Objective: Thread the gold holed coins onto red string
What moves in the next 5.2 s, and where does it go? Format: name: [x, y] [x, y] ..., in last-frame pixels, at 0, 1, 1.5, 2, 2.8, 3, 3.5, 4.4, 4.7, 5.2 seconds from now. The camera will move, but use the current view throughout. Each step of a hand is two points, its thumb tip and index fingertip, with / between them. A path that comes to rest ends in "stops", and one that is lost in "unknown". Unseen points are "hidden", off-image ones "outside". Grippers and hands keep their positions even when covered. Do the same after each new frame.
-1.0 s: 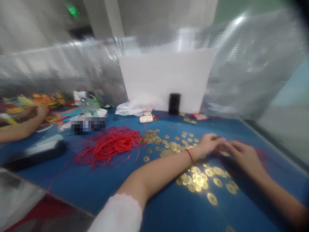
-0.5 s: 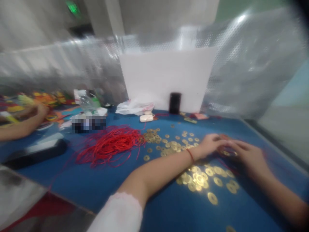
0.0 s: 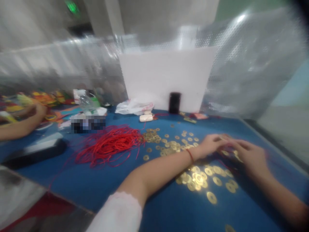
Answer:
red string with gold coins: [226, 148] [227, 148] [226, 148] [226, 148] [227, 149] [226, 149] [224, 147] [222, 144] [221, 139] [217, 143]
left hand: [232, 142]/[232, 141] [228, 140]/[227, 142] [230, 141]/[230, 142] [229, 142]/[229, 142] [235, 140]/[230, 143] [233, 140]/[229, 142] [226, 136]/[223, 139] [229, 137]/[226, 139] [228, 135]/[222, 138] [221, 131]/[217, 137]

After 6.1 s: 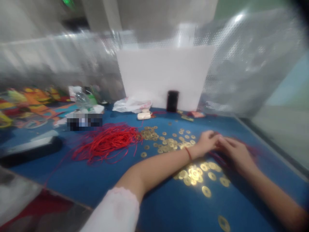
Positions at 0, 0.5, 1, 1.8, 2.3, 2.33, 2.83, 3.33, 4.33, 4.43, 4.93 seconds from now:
left hand: [222, 135]/[220, 138] [223, 136]/[218, 139] [223, 136]/[219, 141] [224, 138]/[222, 139] [226, 136]/[223, 140] [226, 136]/[223, 140] [228, 139]/[221, 137] [228, 139]/[222, 137] [226, 134]/[219, 135] stops
right hand: [217, 138]/[215, 140] [217, 142]/[215, 142] [221, 141]/[220, 146] [223, 140]/[220, 141] [224, 139]/[221, 140] [224, 139]/[221, 140] [224, 139]/[221, 139] [225, 139]/[221, 139] [225, 138]/[222, 141] [226, 138]/[223, 141] [231, 135]/[228, 141]

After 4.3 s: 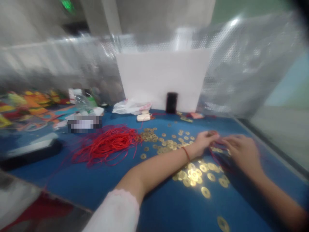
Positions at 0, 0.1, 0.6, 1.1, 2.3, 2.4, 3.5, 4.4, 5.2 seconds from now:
left hand: [224, 135]/[217, 136] [223, 135]/[218, 135] [225, 136]/[218, 136] [221, 134]/[214, 134] [221, 143]/[220, 142] [221, 142]/[219, 142] [226, 141]/[222, 142] [221, 134]/[216, 136] [222, 140]/[221, 139]
right hand: [224, 139]/[221, 142] [224, 139]/[221, 142] [229, 136]/[227, 141] [216, 141]/[216, 144] [222, 142]/[221, 144] [222, 142]/[221, 144] [224, 141]/[222, 141] [215, 143]/[215, 146] [219, 140]/[217, 143]

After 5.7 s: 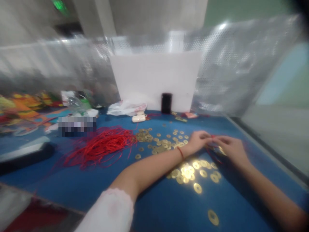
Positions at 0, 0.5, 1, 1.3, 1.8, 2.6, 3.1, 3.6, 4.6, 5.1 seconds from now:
red string with gold coins: [214, 144] [215, 144] [215, 144] [214, 144] [214, 144] [207, 141] [210, 140] [212, 143] stops
right hand: [214, 139]/[213, 141] [215, 138]/[213, 139] [214, 137]/[213, 138] [214, 138]/[212, 138] [214, 138]/[214, 139] [207, 140]/[208, 143] [210, 138]/[207, 141] [212, 140]/[211, 141] stops

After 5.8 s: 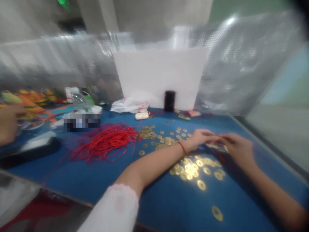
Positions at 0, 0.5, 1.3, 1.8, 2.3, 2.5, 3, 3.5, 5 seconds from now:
left hand: [220, 139]/[217, 137] [217, 132]/[212, 133] [219, 136]/[214, 135] [218, 138]/[214, 136] [218, 139]/[217, 138] [218, 140]/[217, 138] [219, 138]/[216, 140] [222, 138]/[217, 139] [219, 133]/[214, 134]
right hand: [220, 137]/[218, 139] [218, 136]/[216, 138] [216, 137]/[212, 138] [214, 139]/[212, 141] [217, 139]/[216, 141] [217, 139]/[217, 141] [218, 138]/[218, 139] [218, 138]/[218, 139] [211, 139]/[212, 142]

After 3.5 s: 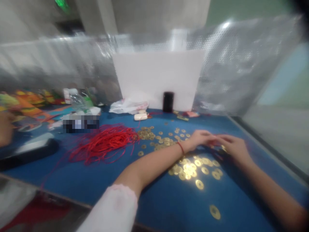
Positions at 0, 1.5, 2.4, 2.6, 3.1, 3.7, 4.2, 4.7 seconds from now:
red string with gold coins: [217, 143] [210, 140] [214, 141] stops
right hand: [216, 138]/[215, 139] [209, 139]/[210, 142] [213, 138]/[212, 138] [215, 138]/[213, 139] [215, 138]/[213, 141] [215, 137]/[213, 139] stops

